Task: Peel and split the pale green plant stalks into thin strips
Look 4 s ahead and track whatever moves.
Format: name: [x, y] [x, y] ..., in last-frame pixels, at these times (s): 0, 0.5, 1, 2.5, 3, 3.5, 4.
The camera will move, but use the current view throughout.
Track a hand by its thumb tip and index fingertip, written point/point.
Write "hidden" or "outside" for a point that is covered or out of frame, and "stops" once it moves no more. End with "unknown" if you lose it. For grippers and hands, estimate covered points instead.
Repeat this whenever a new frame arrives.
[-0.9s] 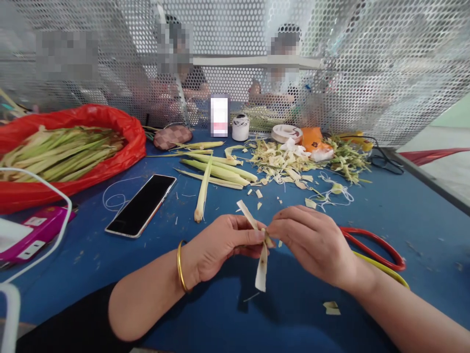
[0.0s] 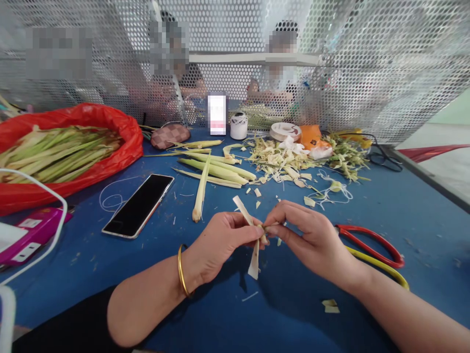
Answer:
woven pale green leaf figure: [259, 231] [259, 233] [258, 233] [154, 174] [120, 157] [156, 170] [263, 215]
left hand: [271, 230]/[269, 232] [265, 231]/[263, 232] [265, 232]/[264, 234] [151, 155]/[165, 173] [95, 128]/[141, 157] [151, 153]/[165, 164] [269, 211]/[271, 215]
right hand: [270, 224]/[270, 235] [265, 237]/[254, 226] [267, 232]/[255, 226] [168, 190]/[167, 195] [99, 199]/[106, 191] [184, 166]/[199, 171] [271, 200]/[275, 207]

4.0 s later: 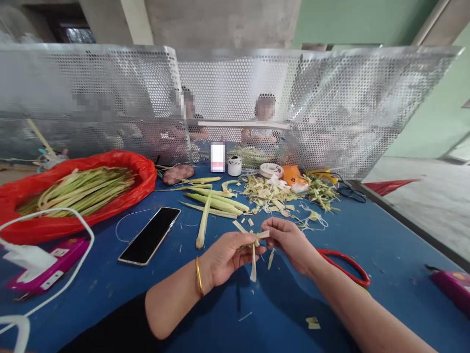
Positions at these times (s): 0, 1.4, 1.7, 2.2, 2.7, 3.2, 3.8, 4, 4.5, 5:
woven pale green leaf figure: [255, 239] [260, 259] [256, 243] [246, 238] [252, 248] [254, 250] [257, 247] [249, 235] [247, 236] [261, 255]
left hand: [259, 235]/[261, 239] [265, 261]/[263, 266] [258, 241]/[260, 245] [251, 235]/[251, 239] [265, 247]/[260, 250] [262, 254]/[256, 250] [262, 250]/[258, 248] [252, 236]/[248, 235] [249, 237]/[246, 235] [263, 261]/[260, 257]
right hand: [260, 227]/[264, 233] [256, 241]/[262, 251] [252, 238]/[264, 249] [259, 246]/[251, 249] [261, 242]/[257, 250] [261, 241]/[259, 249] [254, 240]/[261, 250] [253, 238]/[261, 253] [261, 250]/[255, 262] [259, 242]/[263, 252]

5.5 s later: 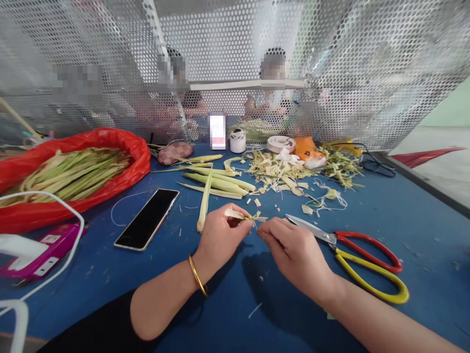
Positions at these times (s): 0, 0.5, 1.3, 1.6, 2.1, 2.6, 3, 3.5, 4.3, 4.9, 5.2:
woven pale green leaf figure: [253, 219] [263, 230] [251, 227] [252, 228] [259, 234] [262, 265] [253, 259] stops
left hand: [251, 224]/[250, 221] [266, 233]/[261, 230] [259, 229]/[256, 228] [258, 231]/[255, 231] [252, 233]/[253, 238] [268, 280]/[267, 250] [238, 251]/[242, 245] [244, 239]/[241, 247] [261, 239]/[253, 246] [256, 237]/[251, 237] [258, 237]/[254, 239]
right hand: [265, 231]/[261, 241] [264, 223]/[268, 235] [266, 233]/[262, 242] [266, 238]/[262, 246] [264, 221]/[267, 231] [263, 240]/[263, 249] [262, 242]/[262, 252] [264, 241]/[263, 251] [257, 242]/[261, 252] [260, 239]/[259, 248] [259, 234]/[263, 243]

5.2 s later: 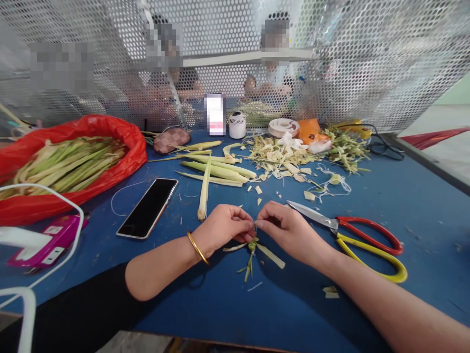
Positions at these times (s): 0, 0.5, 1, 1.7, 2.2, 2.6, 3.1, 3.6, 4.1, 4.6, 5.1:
woven pale green leaf figure: [252, 246] [252, 246] [252, 246] [253, 242] [251, 238] [252, 237] [254, 234] [252, 235] [252, 234] [247, 232] [244, 229]
left hand: [258, 224]/[254, 226] [263, 234]/[261, 231] [265, 227]/[257, 230] [260, 232]/[254, 229] [249, 228]/[252, 233] [253, 226]/[253, 229] [254, 222]/[252, 228] [253, 224]/[251, 227] [251, 222]/[251, 228] [239, 220]/[237, 225] [236, 220]/[235, 225]
right hand: [259, 221]/[263, 230] [257, 214]/[256, 215] [254, 232]/[262, 239] [259, 222]/[257, 223] [262, 228]/[252, 225] [261, 225]/[249, 224] [263, 223]/[260, 226] [260, 227]/[253, 226] [262, 221]/[261, 226] [281, 229]/[278, 237] [262, 221]/[260, 221]

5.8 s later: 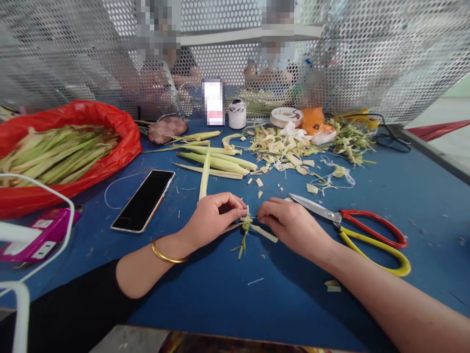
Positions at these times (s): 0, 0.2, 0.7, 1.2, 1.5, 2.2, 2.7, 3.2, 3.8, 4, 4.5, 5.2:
woven pale green leaf figure: [247, 224] [248, 232] [245, 230] [246, 229] [246, 229] [248, 239] [248, 239] [245, 229] [245, 228] [245, 227] [239, 225] [246, 225]
left hand: [246, 212]/[241, 217] [253, 216]/[245, 220] [249, 209]/[244, 216] [249, 212]/[244, 219] [248, 212]/[244, 220] [252, 222]/[251, 230] [259, 217]/[253, 224] [252, 214]/[251, 217] [249, 219]/[250, 218] [244, 215]/[250, 215] [243, 207]/[240, 215] [249, 211]/[247, 215]
right hand: [267, 216]/[261, 225] [266, 216]/[262, 225] [255, 213]/[258, 222] [262, 219]/[262, 227] [263, 221]/[262, 228] [250, 211]/[257, 222] [262, 197]/[253, 196] [253, 215]/[258, 227] [255, 214]/[247, 211] [257, 216]/[246, 212] [257, 218]/[243, 209] [254, 215]/[249, 213]

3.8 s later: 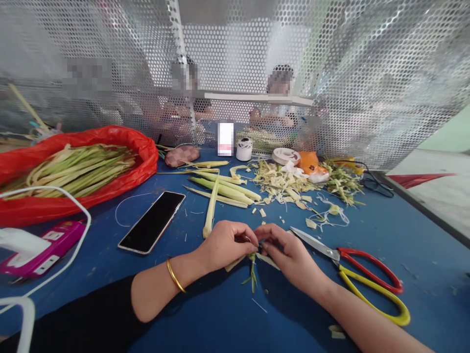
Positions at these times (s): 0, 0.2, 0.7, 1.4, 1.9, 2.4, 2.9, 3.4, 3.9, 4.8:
left hand: [257, 248]/[257, 248] [252, 244]/[257, 244] [250, 235]/[247, 244] [257, 240]/[254, 244] [258, 240]/[254, 245] [257, 240]/[254, 244] [258, 242]/[255, 246] [257, 241]/[255, 244] [257, 242]/[253, 248] [252, 239]/[255, 242]
right hand: [262, 243]/[255, 239] [263, 246]/[254, 241] [263, 248]/[251, 237] [261, 245]/[256, 242] [263, 241]/[260, 242] [266, 242]/[268, 248] [264, 242]/[255, 241] [266, 239]/[267, 245] [262, 244]/[259, 248] [265, 242]/[260, 239]

